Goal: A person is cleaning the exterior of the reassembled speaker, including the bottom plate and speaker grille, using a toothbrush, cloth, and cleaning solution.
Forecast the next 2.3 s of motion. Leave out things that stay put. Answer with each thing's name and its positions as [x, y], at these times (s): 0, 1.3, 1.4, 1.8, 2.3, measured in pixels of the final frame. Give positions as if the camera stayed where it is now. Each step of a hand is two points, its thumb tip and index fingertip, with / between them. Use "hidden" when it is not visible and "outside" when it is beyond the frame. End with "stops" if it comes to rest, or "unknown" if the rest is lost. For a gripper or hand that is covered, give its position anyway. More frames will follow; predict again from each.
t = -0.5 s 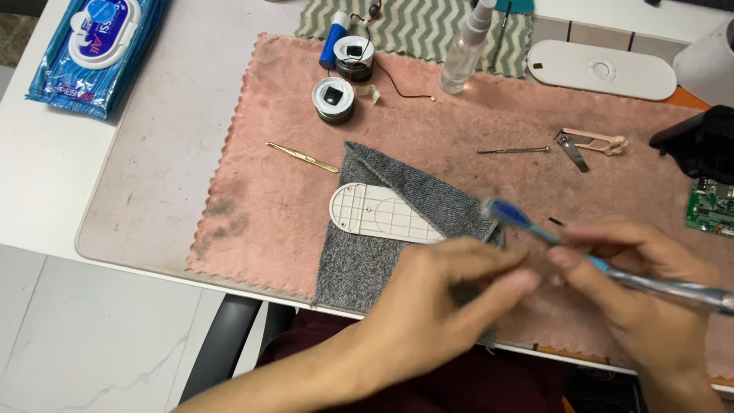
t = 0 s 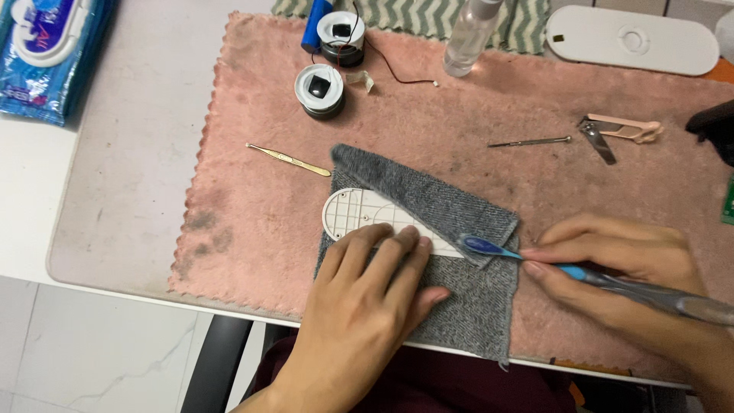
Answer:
blue and gray toothbrush: [599, 279] [587, 249] [596, 281] [592, 252] [582, 241]
right hand: [527, 268]/[522, 254] [550, 267]/[515, 241] [548, 271]/[545, 283] [555, 257]/[529, 231] [529, 240]/[524, 244]

